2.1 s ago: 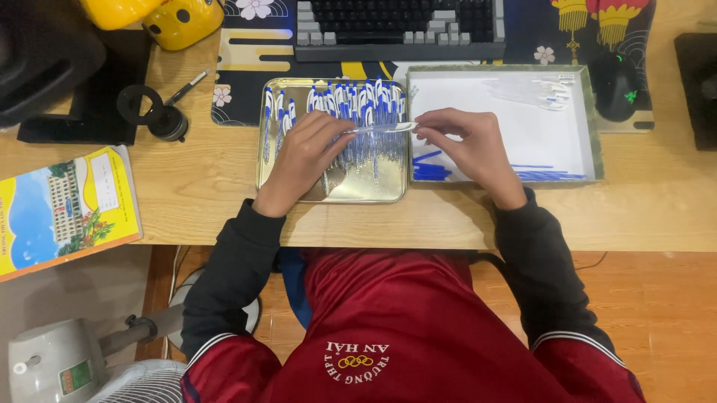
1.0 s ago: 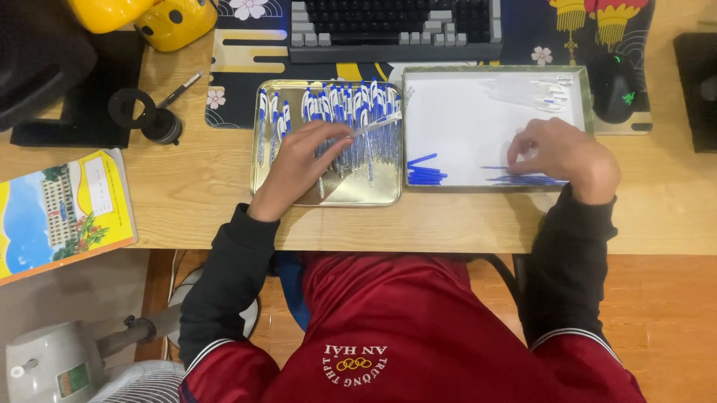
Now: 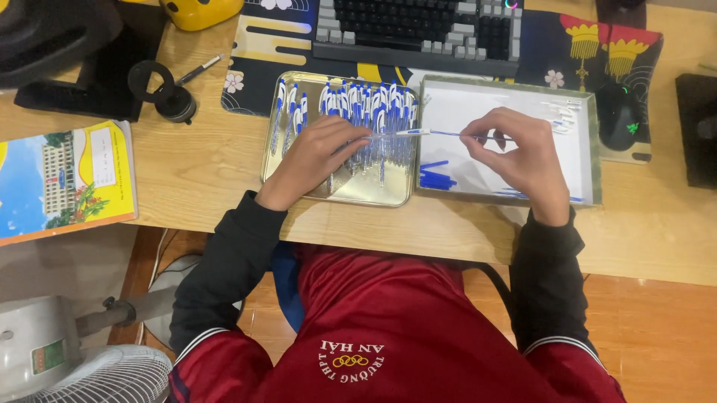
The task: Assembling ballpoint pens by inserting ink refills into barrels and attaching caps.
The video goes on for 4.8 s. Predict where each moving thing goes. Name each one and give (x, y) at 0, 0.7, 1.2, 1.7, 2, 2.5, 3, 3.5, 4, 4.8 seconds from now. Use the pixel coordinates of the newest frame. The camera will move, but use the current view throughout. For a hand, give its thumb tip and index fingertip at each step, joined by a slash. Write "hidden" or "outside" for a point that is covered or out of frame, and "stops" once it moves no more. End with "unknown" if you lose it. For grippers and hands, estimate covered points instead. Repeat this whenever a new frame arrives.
clear pen barrel with white clip: (392, 134) (392, 134) (391, 134) (389, 134) (388, 134) (386, 135) (386, 136) (387, 137) (389, 147) (402, 152)
blue pen plunger cap: (435, 165) (435, 165) (447, 143) (444, 131) (443, 133) (440, 134) (440, 136) (437, 138) (430, 153) (436, 156)
left hand: (364, 146)/(373, 135) (365, 147)/(373, 135) (363, 146)/(373, 134) (361, 144)/(368, 132) (361, 143)/(366, 133) (360, 144)/(366, 132) (360, 144)/(366, 133) (362, 142)/(367, 132) (362, 142)/(369, 135) (374, 155)/(384, 146)
right hand: (464, 139)/(461, 135) (449, 167)/(445, 152) (462, 153)/(457, 144) (463, 139)/(461, 128) (461, 140)/(459, 129) (455, 140)/(453, 130) (458, 141)/(455, 131) (454, 143)/(450, 133) (438, 161)/(436, 153) (418, 176)/(412, 152)

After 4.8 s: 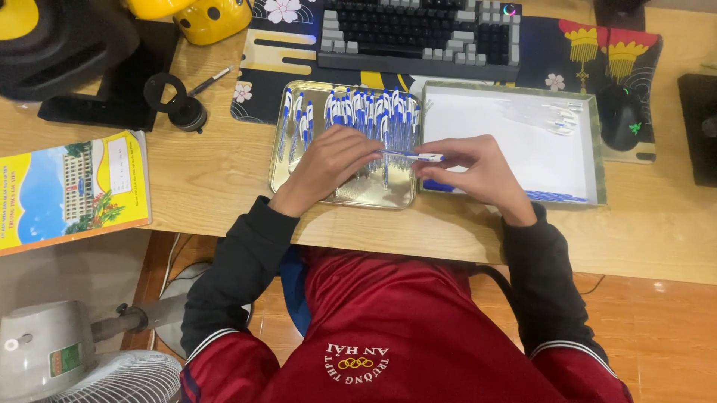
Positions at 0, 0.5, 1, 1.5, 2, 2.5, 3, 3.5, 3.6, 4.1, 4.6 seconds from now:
clear pen barrel with white clip: (403, 154) (414, 148) (402, 155) (410, 151) (359, 110) hidden hidden hidden hidden hidden hidden
blue pen plunger cap: (437, 158) (452, 147) hidden hidden hidden hidden hidden hidden hidden hidden hidden
clear pen barrel with white clip: hidden hidden hidden hidden hidden hidden (530, 122) (501, 130) (493, 128) (397, 160) (392, 115)
left hand: (377, 158)/(386, 149) (377, 157)/(386, 146) (375, 156)/(384, 147) (377, 160)/(385, 149) (358, 138)/(346, 151) (376, 161)/(355, 171) (364, 146)/(370, 133) (362, 145)/(371, 138) (363, 146)/(373, 138) (379, 171)/(389, 157) (357, 133)/(362, 125)
right hand: (419, 177)/(413, 153) (419, 157)/(419, 140) (434, 164)/(415, 152) (416, 156)/(416, 150) (459, 120)/(451, 108) (484, 113)/(478, 112) (520, 130)/(524, 115) (504, 136)/(497, 124) (485, 131)/(481, 121) (410, 166)/(403, 158) (458, 122)/(448, 103)

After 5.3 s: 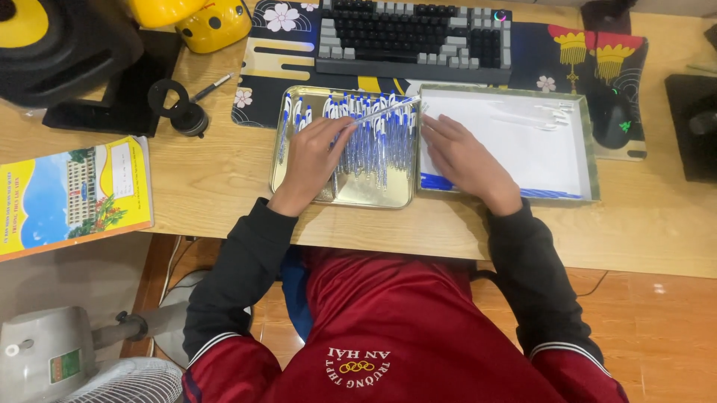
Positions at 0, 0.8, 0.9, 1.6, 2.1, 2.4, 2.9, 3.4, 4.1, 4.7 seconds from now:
clear pen barrel with white clip: (385, 110) (379, 110) (382, 109) (385, 113) (385, 114) (389, 116) (404, 120) (410, 133) (406, 123) (408, 126)
small metal spring: hidden hidden hidden hidden hidden hidden (442, 136) (441, 124) stops
left hand: (355, 130)/(356, 123) (351, 130)/(352, 122) (353, 129)/(354, 122) (354, 131)/(357, 123) (353, 132)/(356, 125) (355, 133)/(360, 125) (365, 134)/(373, 124) (369, 142)/(377, 134) stops
right hand: (425, 147)/(415, 124) (430, 151)/(421, 126) (429, 150)/(418, 130) (429, 149)/(419, 130) (428, 152)/(417, 128) (433, 150)/(424, 136) (447, 141)/(442, 137) (444, 123)/(440, 112) (454, 121)/(447, 114) (451, 121)/(448, 111)

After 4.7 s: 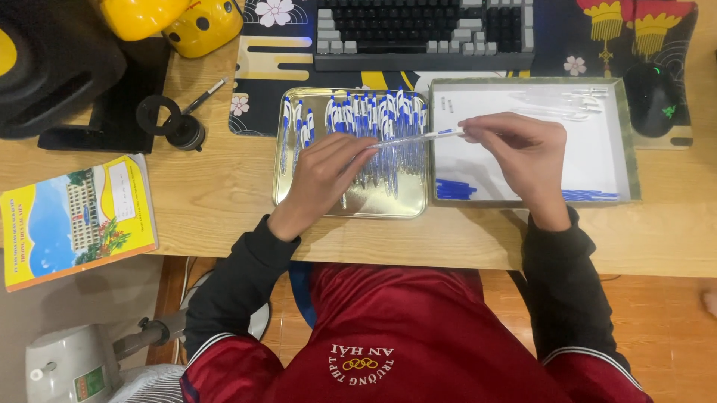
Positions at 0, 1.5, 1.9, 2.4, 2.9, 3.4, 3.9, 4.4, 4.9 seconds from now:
clear pen barrel with white clip: (419, 138) (417, 135) (420, 138) (421, 144) (408, 139) (404, 133) (401, 128) (401, 129) (409, 136)
thin blue ink refill: hidden hidden hidden hidden hidden hidden (560, 194) (544, 141) (496, 125)
left hand: (375, 152)/(383, 144) (373, 153)/(381, 142) (374, 155)/(382, 144) (375, 157)/(382, 150) (374, 156)/(376, 141) (371, 151)/(371, 137) (367, 149)/(366, 135) (367, 151)/(367, 136) (372, 155)/(372, 139)
right hand: (469, 129)/(466, 118) (474, 123)/(471, 114) (470, 127)/(468, 115) (455, 143)/(457, 127) (545, 167)/(542, 148) (569, 196)/(562, 185) (561, 192)/(567, 199) (546, 149)/(541, 139) (496, 123)/(496, 125)

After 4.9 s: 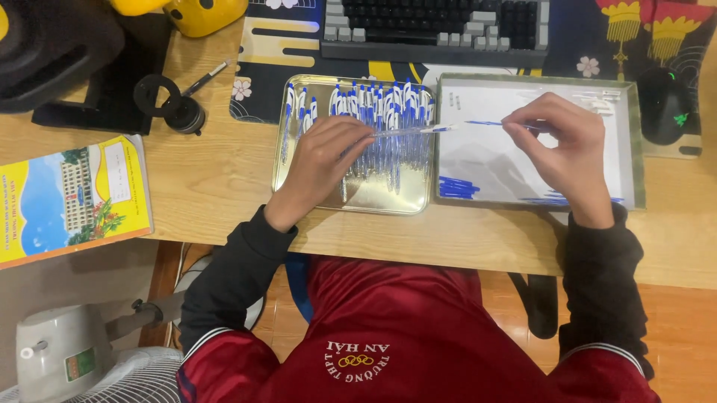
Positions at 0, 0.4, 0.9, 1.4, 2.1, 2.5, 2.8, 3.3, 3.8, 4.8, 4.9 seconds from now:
clear pen barrel with white clip: (413, 131) (414, 134) (423, 148) (427, 153) (426, 146) (426, 141) (426, 140) (426, 141) (422, 132) stops
thin blue ink refill: (504, 124) (498, 132) (481, 147) (475, 158) (476, 146) (482, 140) (483, 135) (482, 137) (474, 127) stops
blue pen plunger cap: hidden hidden hidden hidden hidden hidden hidden (457, 180) (497, 122) (505, 121) (504, 123)
left hand: (374, 148)/(375, 132) (375, 149)/(376, 132) (380, 154)/(385, 146) (383, 156)/(388, 148) (380, 151)/(387, 145) (379, 151)/(384, 145) (379, 150)/(384, 145) (379, 151)/(384, 143) (375, 145)/(380, 137) stops
right hand: (504, 122)/(504, 124) (495, 130)/(496, 132) (470, 145)/(465, 140) (486, 131)/(453, 134) (494, 128)/(473, 149) (532, 102)/(474, 125) (451, 175)/(452, 165) (452, 186)/(451, 177) (497, 122)/(496, 115) (516, 113)/(503, 118) (513, 114)/(501, 119)

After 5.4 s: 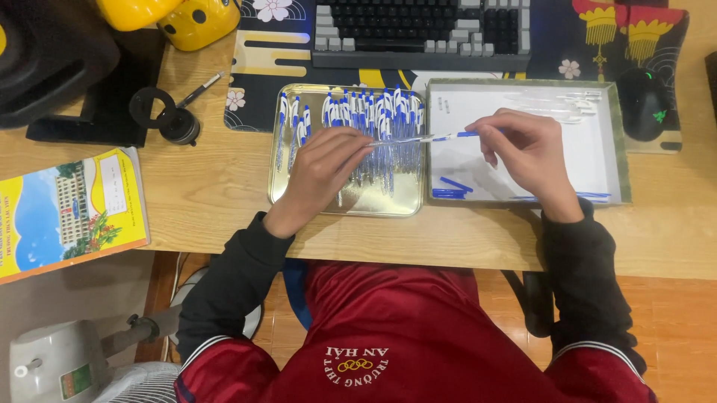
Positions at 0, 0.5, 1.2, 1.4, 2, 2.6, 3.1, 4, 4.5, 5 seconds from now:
clear pen barrel with white clip: (412, 140) (412, 147) (421, 163) (425, 156) (429, 160) (423, 162) (429, 170) (382, 136) hidden hidden
blue pen plunger cap: (470, 134) (467, 144) (468, 152) (468, 154) (475, 155) (473, 168) (471, 178) hidden hidden hidden
left hand: (370, 152)/(375, 143) (373, 154)/(378, 147) (378, 163)/(383, 155) (378, 164)/(383, 156) (382, 169)/(387, 161) (380, 166)/(387, 157) (379, 168)/(390, 160) (369, 161)/(354, 176) (385, 178)/(374, 177) (376, 168)/(370, 174)
right hand: (481, 126)/(468, 129) (458, 143)/(449, 141) (457, 173)/(437, 162) (454, 174)/(438, 153) (434, 169)/(428, 156) (460, 164)/(430, 158) (436, 188)/(429, 165) (462, 136)/(447, 130) (506, 117)/(502, 100) (497, 135)/(491, 124)

